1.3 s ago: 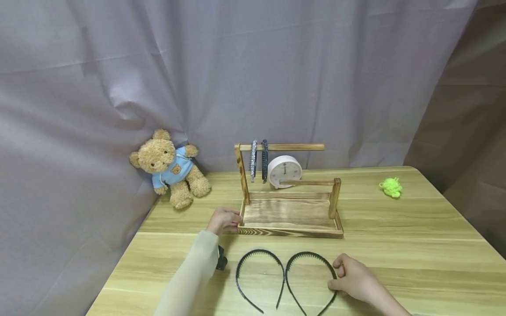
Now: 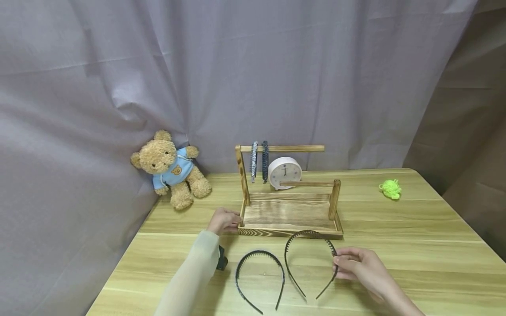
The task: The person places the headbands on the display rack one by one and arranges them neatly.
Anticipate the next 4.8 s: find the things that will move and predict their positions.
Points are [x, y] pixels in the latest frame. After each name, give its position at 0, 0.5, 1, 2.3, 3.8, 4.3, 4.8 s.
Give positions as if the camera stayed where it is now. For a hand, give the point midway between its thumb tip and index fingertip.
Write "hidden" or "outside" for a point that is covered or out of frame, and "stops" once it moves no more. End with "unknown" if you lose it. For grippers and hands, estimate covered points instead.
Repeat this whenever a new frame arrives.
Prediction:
dark brown toothed headband: [311, 262] [309, 240] [300, 228] [287, 202] [301, 195] [310, 194] [318, 193]
right hand: [342, 256] [338, 240] [328, 228] [310, 206] [318, 201] [325, 201] [331, 202]

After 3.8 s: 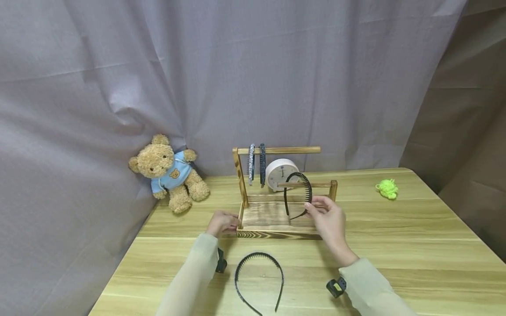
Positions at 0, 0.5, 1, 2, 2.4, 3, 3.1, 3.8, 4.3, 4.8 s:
dark brown toothed headband: [298, 196] [307, 195] [315, 194] [325, 196] stops
right hand: [315, 201] [322, 201] [328, 203] [334, 205] [333, 207] [329, 215] [327, 218] [305, 245] [292, 258] [286, 265]

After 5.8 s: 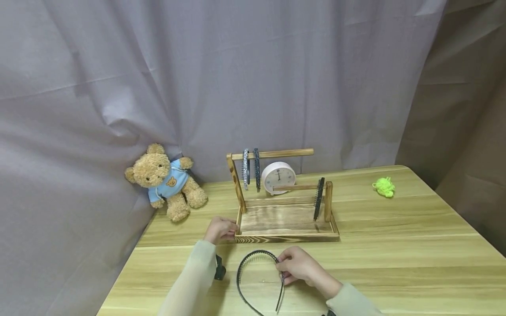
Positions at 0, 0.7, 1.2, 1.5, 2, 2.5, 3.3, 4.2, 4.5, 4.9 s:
blue-purple beaded toothed headband: [260, 281] [261, 269] [266, 259] [269, 247] [274, 230] [277, 216] [277, 206] [286, 199] [292, 198] [299, 198]
right hand: [284, 265] [284, 255] [290, 247] [293, 238] [298, 225] [299, 215] [296, 209] [302, 205] [306, 205] [310, 205]

